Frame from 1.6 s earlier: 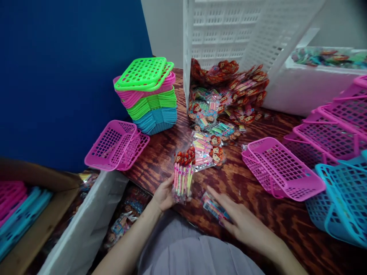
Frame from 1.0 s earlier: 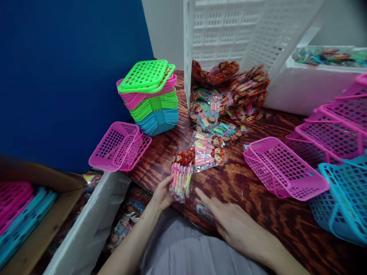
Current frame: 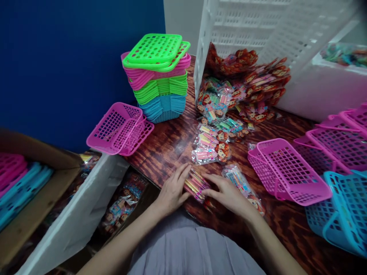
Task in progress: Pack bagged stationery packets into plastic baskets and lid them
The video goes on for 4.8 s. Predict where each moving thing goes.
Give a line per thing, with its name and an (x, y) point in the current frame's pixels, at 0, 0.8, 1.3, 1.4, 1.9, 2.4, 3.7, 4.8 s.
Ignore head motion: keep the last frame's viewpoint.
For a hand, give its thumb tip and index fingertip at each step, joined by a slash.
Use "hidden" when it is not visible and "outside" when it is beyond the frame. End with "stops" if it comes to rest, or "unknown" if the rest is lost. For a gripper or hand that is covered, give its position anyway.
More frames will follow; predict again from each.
right hand: (203, 191)/(200, 175) (205, 188)/(201, 174) (207, 185)/(199, 172) (205, 185)/(200, 172) (204, 188)/(202, 176) (205, 187)/(202, 176) (214, 187)/(197, 176) (205, 185)/(200, 174)

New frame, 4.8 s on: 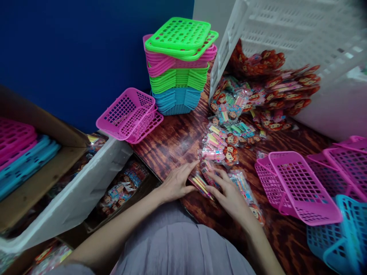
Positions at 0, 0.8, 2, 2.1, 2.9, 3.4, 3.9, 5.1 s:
bunch of pink and yellow stationery packets: (202, 185) (200, 189) (206, 187) (206, 187) (206, 188) (210, 188) (218, 204) (213, 217)
stack of blue and pink doll packets: (247, 196) (247, 196) (247, 196) (247, 196) (247, 196) (247, 196) (242, 190) (224, 210)
left hand: (199, 189)/(200, 161) (191, 187)/(193, 181) (194, 184)/(194, 179) (196, 184)/(197, 177) (199, 187)/(204, 169) (194, 182)/(208, 164) (200, 191)/(215, 187) (194, 200)/(213, 197)
right hand: (208, 185)/(204, 173) (210, 192)/(202, 181) (224, 189)/(207, 174) (224, 189)/(209, 172) (220, 189)/(207, 169) (207, 207)/(211, 178) (244, 193)/(249, 187) (238, 212)/(235, 194)

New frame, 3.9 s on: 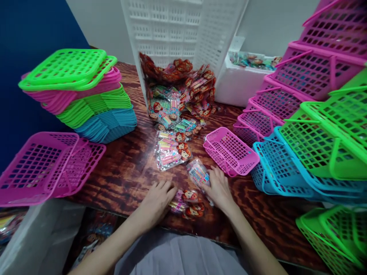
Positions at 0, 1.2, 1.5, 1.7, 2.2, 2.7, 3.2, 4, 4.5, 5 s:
bunch of pink and yellow stationery packets: (186, 203) (183, 219) (183, 219) (183, 219) (184, 220) (185, 218) (184, 217) (193, 211) (185, 205) (184, 209)
stack of blue and pink doll packets: (200, 178) (188, 206) (189, 206) (190, 204) (192, 208) (185, 202) (184, 200) hidden hidden hidden
pink doll stationery packet: (174, 158) (174, 158) (174, 158) (174, 158) (174, 158) (174, 158) (174, 158) (173, 160) (175, 171) (179, 190)
left hand: (167, 201)/(179, 189) (165, 214)/(180, 199) (164, 214)/(181, 199) (164, 215)/(181, 199) (165, 215)/(182, 201) (173, 215)/(184, 203) (172, 218)/(181, 204) (176, 207)/(184, 190) (167, 207)/(174, 194) (167, 208)/(175, 194)
right hand: (203, 179)/(206, 171) (199, 200)/(194, 185) (199, 197)/(191, 191) (202, 199)/(193, 192) (203, 216)/(198, 196) (193, 207)/(185, 191) (192, 200)/(184, 192) (181, 162)/(176, 156) (181, 170)/(176, 165) (175, 179)/(175, 182)

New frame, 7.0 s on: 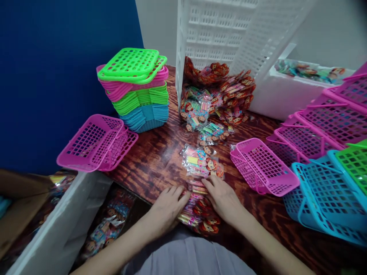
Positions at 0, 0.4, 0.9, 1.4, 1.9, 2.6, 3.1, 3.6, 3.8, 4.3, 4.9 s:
bunch of pink and yellow stationery packets: (198, 212) (198, 214) (198, 216) (200, 211) (200, 213) (199, 213) (200, 215) (193, 204) (189, 200) (277, 162) (262, 169)
yellow doll stationery packet: (200, 162) (200, 162) (200, 162) (199, 161) (193, 170) (193, 184) (193, 187) hidden hidden hidden hidden
left hand: (176, 214)/(191, 194) (178, 214)/(191, 196) (182, 211)/(194, 199) (179, 216)/(193, 200) (178, 214)/(193, 199) (180, 212)/(198, 196) (186, 213)/(196, 199) (177, 209)/(193, 190) (180, 198)/(180, 181) (224, 156)/(222, 151) (239, 147)/(243, 143)
right hand: (210, 191)/(201, 180) (209, 190)/(201, 187) (196, 190)/(190, 187) (202, 165)/(203, 160) (198, 172)/(196, 171) (200, 189)/(190, 178) (194, 197)/(188, 181) (188, 220)/(188, 180) (189, 218)/(185, 181) (273, 180)/(276, 148) (254, 161)/(254, 161)

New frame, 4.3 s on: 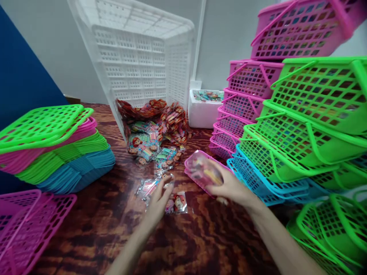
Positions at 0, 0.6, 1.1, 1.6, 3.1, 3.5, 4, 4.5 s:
bunch of pink and yellow stationery packets: (205, 172) (209, 178) (204, 182) (203, 178) (213, 185) (212, 184) (210, 172) (210, 172)
pink plastic basket: (205, 174) (208, 177) (208, 180) (208, 179) (213, 186) (213, 183) (211, 168) (211, 168)
red-haired doll stationery packet: hidden hidden hidden hidden hidden hidden (150, 180) (164, 220)
left hand: (171, 183)/(172, 177) (188, 165)/(190, 160) (186, 168)/(189, 165) (185, 171)/(188, 170) (195, 155)/(196, 155) (188, 161)/(186, 159) (153, 186)/(148, 179) (155, 229)/(157, 227)
right hand: (207, 189)/(203, 160) (201, 173)/(203, 172) (197, 173)/(199, 174) (198, 174)/(195, 171) (204, 207)/(195, 183) (208, 193)/(194, 176) (174, 170)/(172, 167) (170, 208)/(173, 213)

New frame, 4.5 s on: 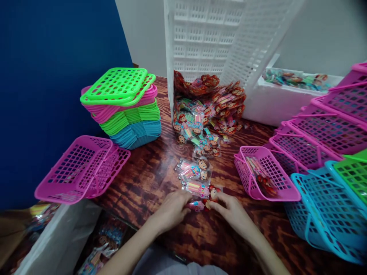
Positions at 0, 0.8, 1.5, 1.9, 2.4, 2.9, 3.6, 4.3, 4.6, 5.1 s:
orange and pink doll stationery packet: (202, 190) (200, 199) (191, 198) (188, 200) (189, 208) (189, 211) (194, 204) (192, 225) (193, 224) (195, 228)
blue and pink doll stationery packet: (193, 171) (188, 172) (189, 174) (191, 188) (191, 197) (189, 209) hidden hidden hidden hidden
red-haired doll stationery packet: (201, 205) (204, 207) (192, 207) (188, 208) (189, 217) (187, 218) (194, 208) (191, 232) (192, 233) (193, 239)
bunch of green doll stationery packets: (208, 147) (208, 147) (208, 147) (208, 147) (208, 147) (208, 147) (208, 147) (198, 186) (198, 190) (202, 195)
left hand: (190, 208)/(192, 208) (188, 202)/(191, 204) (182, 206)/(185, 205) (175, 206)/(181, 192) (175, 210)/(181, 189) (173, 212)/(179, 187) (187, 202)/(189, 203) (181, 224)/(185, 223) (181, 225)/(186, 223) (183, 232)/(188, 227)
right hand: (209, 198)/(210, 203) (197, 173)/(189, 160) (191, 179)/(192, 168) (195, 191)/(195, 189) (197, 203)/(189, 187) (191, 226)/(190, 194) (200, 167)/(197, 167) (206, 198)/(200, 178) (202, 191)/(200, 182) (214, 218)/(201, 198)

